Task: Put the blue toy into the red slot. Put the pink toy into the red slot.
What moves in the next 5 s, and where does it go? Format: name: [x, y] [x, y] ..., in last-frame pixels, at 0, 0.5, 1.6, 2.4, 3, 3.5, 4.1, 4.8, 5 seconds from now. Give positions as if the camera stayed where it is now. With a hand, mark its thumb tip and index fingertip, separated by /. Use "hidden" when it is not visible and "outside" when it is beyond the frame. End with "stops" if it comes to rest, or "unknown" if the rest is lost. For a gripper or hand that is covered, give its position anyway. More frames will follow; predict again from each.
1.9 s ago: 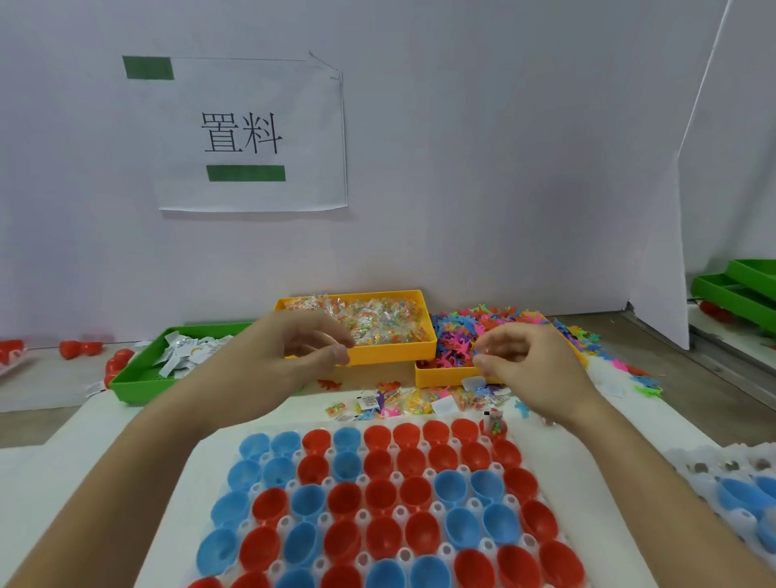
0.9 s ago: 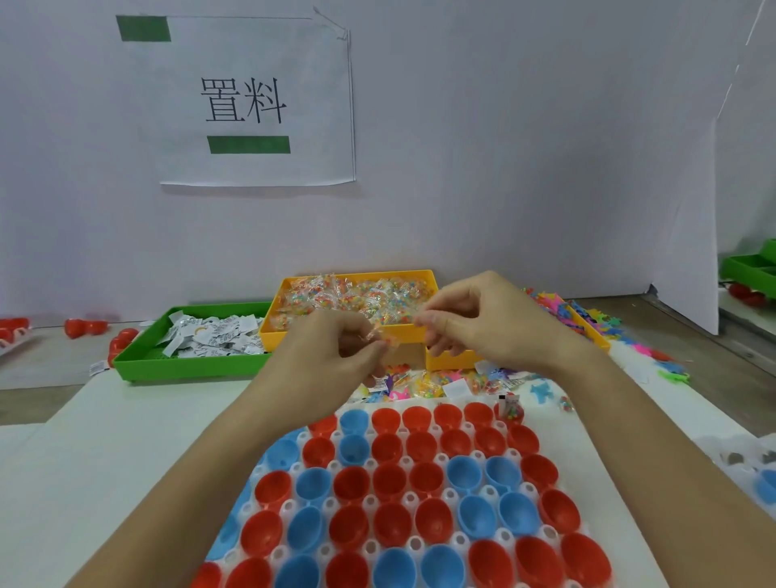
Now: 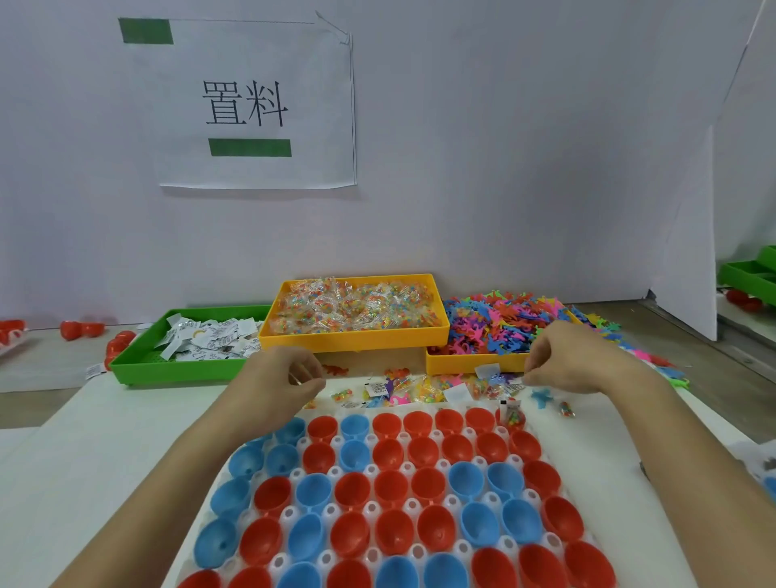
blue plastic toy figure: hidden hidden [478, 356] [393, 352] [483, 390] [481, 412] stops
left hand: [325, 378]/[325, 380] [348, 384]/[353, 396] [384, 368]/[392, 379] [399, 357]/[395, 372] [342, 372]/[344, 378] [318, 383]/[320, 388] [312, 402]/[317, 390] [333, 398]/[329, 402] [324, 395]/[322, 403]
right hand: [522, 381]/[524, 380] [566, 374]/[535, 374] [468, 341]/[470, 357] [396, 335]/[398, 346] [473, 374]/[483, 383] [468, 393]/[470, 397] [456, 368]/[457, 375] [449, 356]/[447, 364] [449, 357]/[447, 366]

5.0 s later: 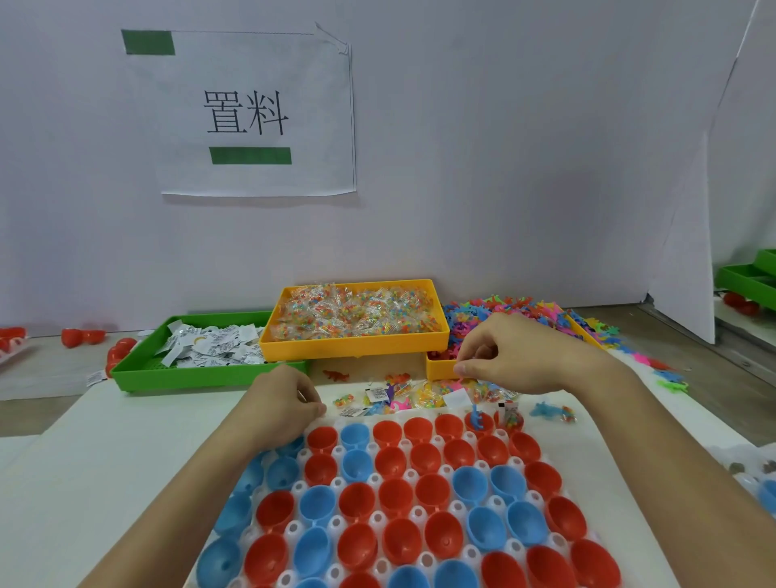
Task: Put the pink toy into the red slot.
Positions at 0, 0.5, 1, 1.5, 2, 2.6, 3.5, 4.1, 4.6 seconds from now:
small clear packet with pink toy: hidden [386, 354] [401, 346] [405, 346] [418, 358] [479, 404] [479, 420] stops
left hand: [325, 401]/[323, 409] [376, 331]/[377, 352] [397, 339]/[398, 346] [400, 351]/[399, 345] [424, 370]/[420, 362] [401, 359]/[396, 353] [396, 361]/[397, 355] [388, 350]/[397, 353] [388, 350]/[399, 356]
right hand: [450, 362]/[447, 371] [387, 361]/[388, 356] [399, 355]/[402, 345] [409, 336]/[402, 338] [427, 356]/[417, 354] [478, 394]/[470, 394] [469, 403]/[457, 406] [439, 343]/[460, 404] [443, 347]/[464, 392]

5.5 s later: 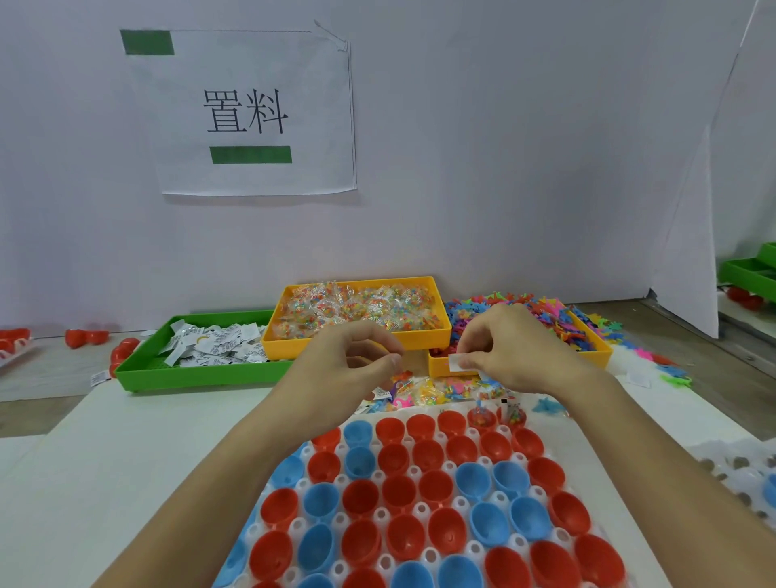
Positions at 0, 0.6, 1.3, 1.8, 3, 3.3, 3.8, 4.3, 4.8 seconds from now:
light blue plastic toy figure: [547, 406] [547, 406] [547, 406] [547, 406] [547, 406] [543, 402] [513, 358] [404, 346] [437, 382]
white folded paper slip: [462, 363] [393, 345] [428, 359] [483, 412] stops
left hand: [396, 357]/[404, 357] [399, 339]/[407, 367] [401, 353]/[396, 360] [397, 360]/[393, 363] [386, 362]/[388, 363] [389, 367]/[388, 370] [394, 365]/[395, 369] [404, 353]/[402, 357] [410, 373]/[410, 375]
right hand: [452, 359]/[452, 361] [398, 345]/[385, 341] [432, 351]/[433, 353] [472, 402]/[470, 400] [519, 375]/[529, 377] [545, 418]/[539, 396] [515, 357]/[520, 363] [410, 354]/[410, 349] [428, 366]/[431, 369]

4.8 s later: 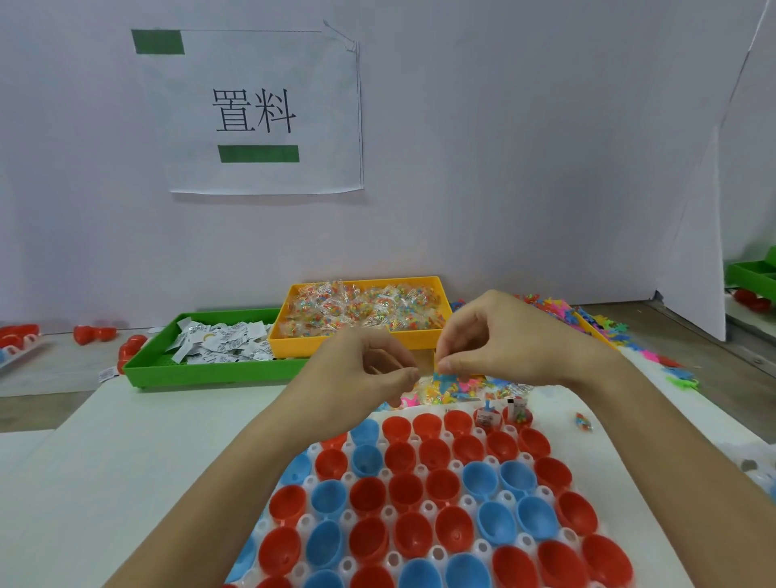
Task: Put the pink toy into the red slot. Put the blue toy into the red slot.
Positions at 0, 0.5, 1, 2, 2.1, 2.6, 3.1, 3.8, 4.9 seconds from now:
light blue plastic toy figure: [445, 381] [455, 415] stops
small clear toy packet: hidden hidden hidden [501, 392] [501, 392] [486, 357] [423, 352] [420, 360] [458, 417]
left hand: [418, 372]/[418, 374] [417, 372]/[415, 373] [414, 374]/[414, 374] [413, 374]/[412, 377] [412, 374]/[414, 378] [414, 372]/[415, 376] [418, 352]/[425, 357] [423, 368]/[417, 362] [413, 360]/[418, 364]
right hand: [435, 365]/[438, 368] [438, 401]/[439, 403] [438, 405]/[437, 402] [496, 391]/[515, 399] [499, 393]/[511, 399] [482, 359]/[492, 356] [420, 356]/[420, 349] [421, 350]/[420, 351] [447, 411]/[447, 409]

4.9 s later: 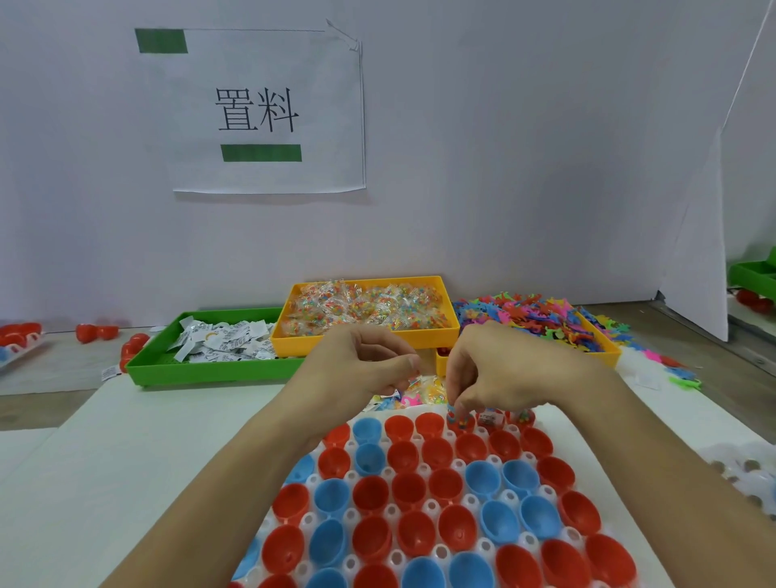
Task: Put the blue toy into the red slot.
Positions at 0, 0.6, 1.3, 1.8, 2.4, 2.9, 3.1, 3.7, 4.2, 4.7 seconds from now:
white printed paper slip with black mark: hidden hidden [386, 390] [392, 378] [440, 340] [439, 340] [452, 355] [458, 413] stops
left hand: [416, 359]/[421, 363] [405, 353]/[408, 359] [386, 395]/[390, 384] [400, 379]/[393, 378] [422, 347]/[436, 341] [440, 349]/[430, 338] [444, 361]/[438, 360] [432, 360]/[429, 358] [429, 360]/[428, 360] [426, 361]/[425, 360]
right hand: [449, 410]/[449, 409] [448, 411]/[451, 405] [461, 354]/[464, 365] [459, 351]/[459, 361] [443, 326]/[429, 334] [437, 330]/[432, 332] [448, 349]/[452, 352] [451, 403]/[447, 400] [448, 408]/[447, 406] [452, 404]/[452, 403]

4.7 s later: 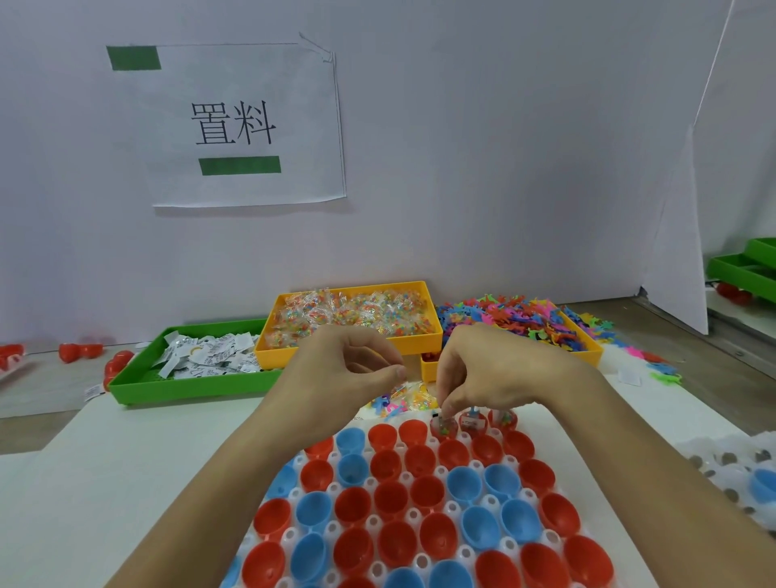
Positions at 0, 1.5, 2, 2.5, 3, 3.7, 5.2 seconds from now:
small blue plastic toy figure: hidden hidden [386, 381] [395, 357] [409, 419] [413, 428] [413, 428]
left hand: [404, 370]/[403, 369] [389, 392]/[399, 405] [379, 382]/[383, 379] [394, 369]/[388, 354] [388, 374]/[393, 376] [367, 384]/[377, 390] [362, 408]/[378, 418]
right hand: [435, 410]/[435, 409] [487, 334]/[485, 348] [448, 345]/[447, 359] [399, 355]/[395, 357] [405, 403]/[401, 407] [447, 353]/[444, 363] [496, 389]/[498, 388]

